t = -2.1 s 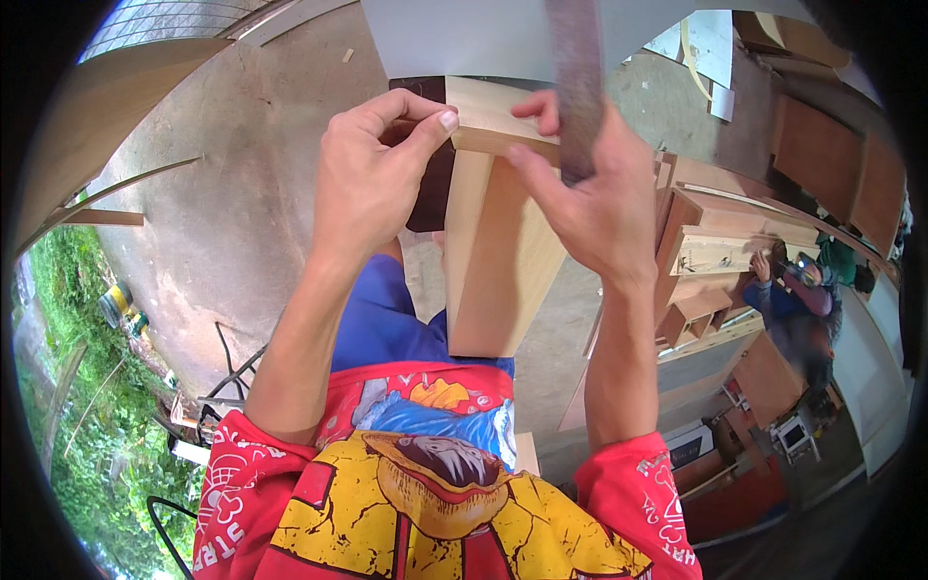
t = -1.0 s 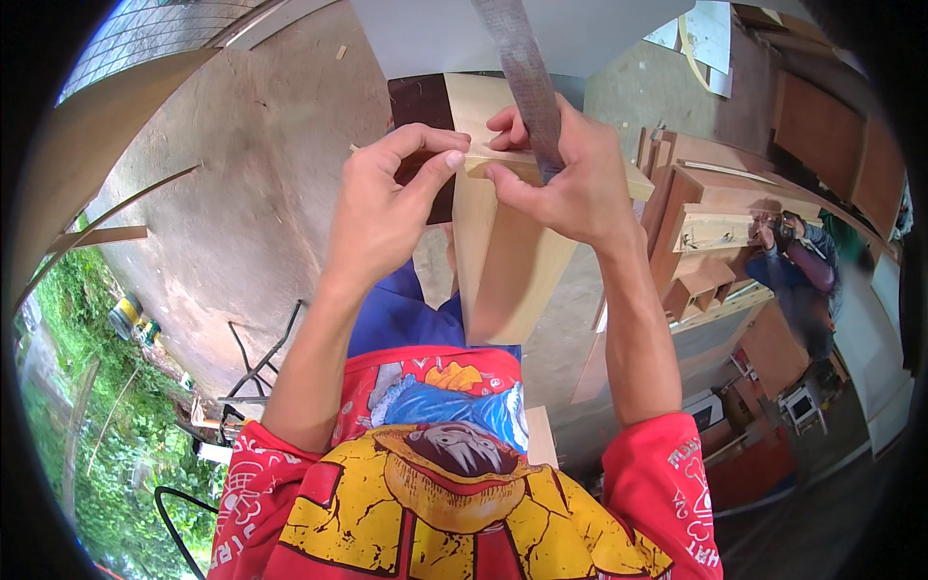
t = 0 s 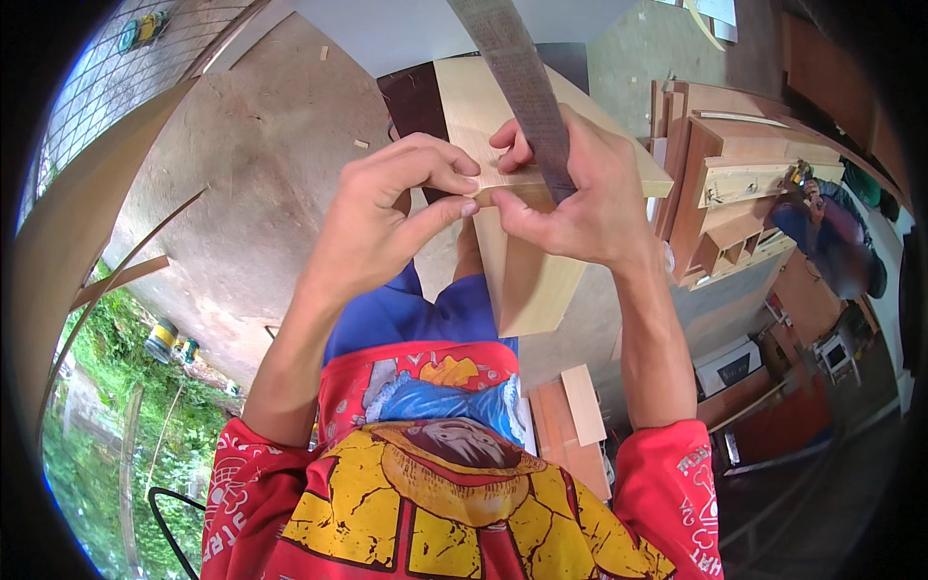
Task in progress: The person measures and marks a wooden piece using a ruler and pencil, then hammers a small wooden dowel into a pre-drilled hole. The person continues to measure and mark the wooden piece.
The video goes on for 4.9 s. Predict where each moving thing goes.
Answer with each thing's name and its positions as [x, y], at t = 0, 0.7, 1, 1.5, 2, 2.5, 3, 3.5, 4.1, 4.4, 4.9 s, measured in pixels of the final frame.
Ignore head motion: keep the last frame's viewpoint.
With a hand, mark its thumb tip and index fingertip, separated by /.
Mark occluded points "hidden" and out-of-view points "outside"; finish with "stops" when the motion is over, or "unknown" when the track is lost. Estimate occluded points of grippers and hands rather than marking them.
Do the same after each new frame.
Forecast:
light wooden drawer: [536, 217] [527, 206] [531, 198] [541, 202] [504, 163] [510, 147] [553, 211] [560, 249] [572, 415] [572, 415] [550, 268]
steel ruler: [522, 84] [529, 79] [502, 43] outside [559, 257] [519, 218] [560, 275] [566, 308] [583, 299] stops
claw hammer: hidden hidden hidden hidden hidden hidden hidden hidden [578, 483] [524, 506] [554, 367]
left hand: [462, 203]/[459, 191] [464, 189]/[460, 180] [455, 175]/[453, 172] [449, 131]/[451, 127] [419, 55]/[422, 55] [411, 50]/[413, 46] [554, 164]/[571, 95] unknown
right hand: [500, 196]/[514, 144] [528, 186]/[523, 139] [513, 179]/[516, 131] [475, 137]/[507, 108] [524, 311]/[543, 291] [496, 272]/[532, 252] [533, 303]/[569, 292] [541, 317]/[586, 316] [565, 566]/[623, 508] [522, 504]/[535, 464] [532, 362]/[567, 345]

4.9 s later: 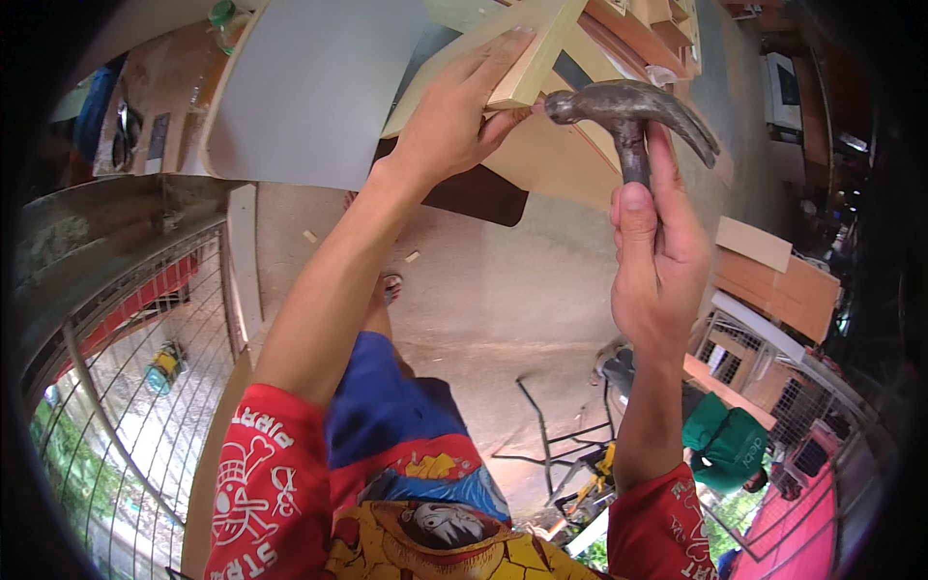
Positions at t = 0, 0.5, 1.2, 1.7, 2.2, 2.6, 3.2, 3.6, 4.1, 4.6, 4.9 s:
light wooden drawer: [544, 123] [531, 123] [537, 122] [541, 123] [550, 119] [565, 111] [573, 111] [570, 104] [565, 100] [560, 114] [554, 107]
claw hammer: [634, 152] [606, 116] [629, 128] [591, 126] [641, 128] [609, 248] [566, 286] [560, 309] [524, 269] [516, 196] [501, 188]
left hand: [526, 102]/[528, 32] [526, 103]/[534, 36] [525, 101]/[533, 34] [514, 99]/[529, 35] [507, 113]/[518, 62] [489, 102]/[502, 84] [499, 107]/[523, 72] [486, 109]/[531, 65] [509, 105]/[540, 59] [559, 51]/outside [565, 50]/outside
right hand: [621, 187]/[629, 137] [607, 162]/[622, 106] [604, 173]/[617, 122] [584, 159]/[578, 133] [621, 165]/[632, 132] [591, 274]/[599, 246] [546, 304]/[551, 287] [535, 322]/[546, 307] [498, 275]/[506, 251] [471, 198]/[495, 171] [464, 187]/[490, 159]

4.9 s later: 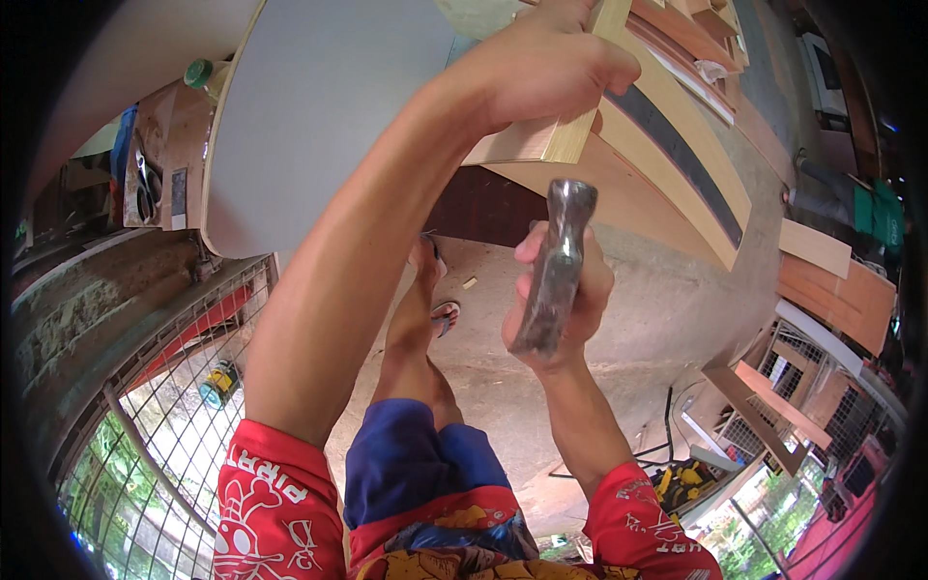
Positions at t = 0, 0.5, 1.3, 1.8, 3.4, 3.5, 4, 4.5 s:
light wooden drawer: [616, 152] [616, 151] [620, 155] [590, 119] [590, 119] [590, 119] [528, 137] [525, 153]
steel ruler: [679, 149] [679, 149] [679, 149] [679, 149] [621, 175] [616, 173] [630, 196] [599, 76]
claw hammer: [552, 271] [537, 255] [534, 252] [531, 353] hidden hidden hidden hidden
left hand: [625, 74]/outside [618, 74]/outside [623, 77]/outside [406, 411]/[451, 222] unknown
right hand: [508, 263]/[538, 232] [505, 258]/[522, 234] [517, 263]/[532, 228] [518, 384]/[531, 323] [644, 231]/[650, 218] [645, 235]/[651, 220] [633, 239]/[645, 223] [693, 185]/[671, 162]

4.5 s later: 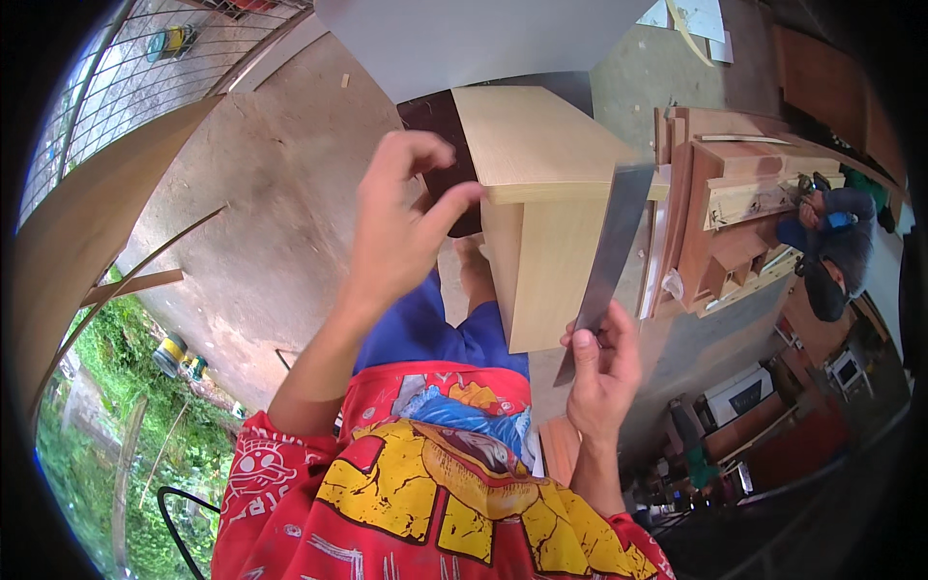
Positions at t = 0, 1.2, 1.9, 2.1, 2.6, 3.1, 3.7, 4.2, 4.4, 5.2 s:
steel ruler: [605, 273] [506, 209] [510, 174] [499, 173] [492, 179] [496, 179] [507, 182] [474, 92] [499, 73] [508, 66]
left hand: [469, 189]/[444, 173] [467, 284]/[485, 210] [462, 257]/[488, 197] [453, 251]/[475, 193] [449, 253]/[477, 195] [449, 238]/[475, 189] [465, 245]/[486, 197] [400, 118]/[405, 36] [485, 216]/[477, 162] [473, 182]/[477, 155]
right hand: [577, 330]/[582, 314] [560, 212]/[530, 179] [560, 200]/[546, 171] [554, 198]/[541, 172] [555, 199]/[539, 169] [550, 192]/[544, 170] [555, 196]/[552, 176] [555, 136]/[570, 114] [552, 113]/[570, 92] [528, 94]/[551, 74]

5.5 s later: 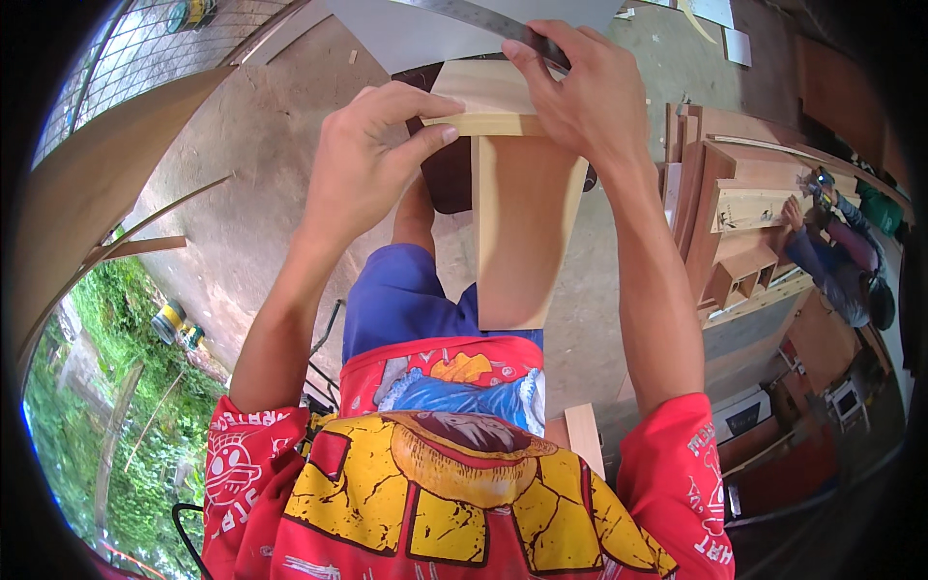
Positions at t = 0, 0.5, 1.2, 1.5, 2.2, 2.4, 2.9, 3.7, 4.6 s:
light wooden drawer: [525, 181] [533, 178] [556, 165] [556, 165] [556, 165] [556, 165] [556, 165] [556, 178] [490, 183]
steel ruler: [486, 20] [479, 17] [523, 161] [528, 162] [528, 148] [521, 153] [523, 161] [732, 146] [600, 289]
left hand: [449, 134]/[451, 113] [468, 120]/[465, 114] [447, 142]/[484, 123] [441, 146]/[480, 128] [438, 136]/[473, 117] [431, 139]/[467, 120] [424, 147]/[464, 126] [501, 186]/[520, 122] [538, 97]/[532, 68]
right hand: [506, 45]/[534, 28] [530, 55]/[552, 40] [617, 220]/[607, 168] [615, 217]/[604, 169] [606, 192]/[591, 144] [613, 200]/[592, 144] [614, 212]/[591, 152] [761, 241]/[765, 219] [606, 338]/[609, 324]

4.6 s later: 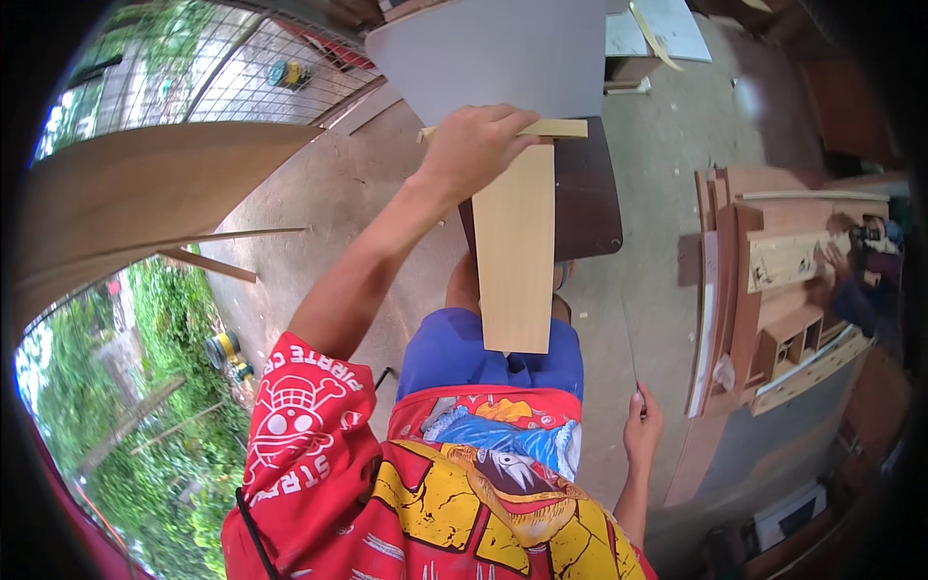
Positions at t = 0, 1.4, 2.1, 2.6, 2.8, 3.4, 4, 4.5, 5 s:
light wooden drawer: [513, 225] [549, 224] [557, 250] [556, 245] [549, 252] [558, 253] [543, 250] [501, 221] [509, 238]
steel ruler: [631, 345] [637, 303] [631, 322] [613, 291] [622, 312] [618, 300] [613, 290] [559, 302] [542, 307]
left hand: [535, 141]/[529, 120] [479, 158]/[485, 171] [496, 147]/[503, 152] [496, 153]/[496, 159] [490, 162]/[495, 167] [493, 167]/[493, 169] [396, 166]/[407, 166] [535, 256]/[474, 192] [508, 224]/[441, 166]
right hand: [636, 394]/[640, 382] [600, 358]/[594, 385] [564, 353]/[572, 370] [514, 334]/[560, 346] [530, 337]/[566, 352] [552, 335]/[581, 348] [552, 315]/[576, 338] [507, 310]/[518, 319] [515, 308]/[516, 324]

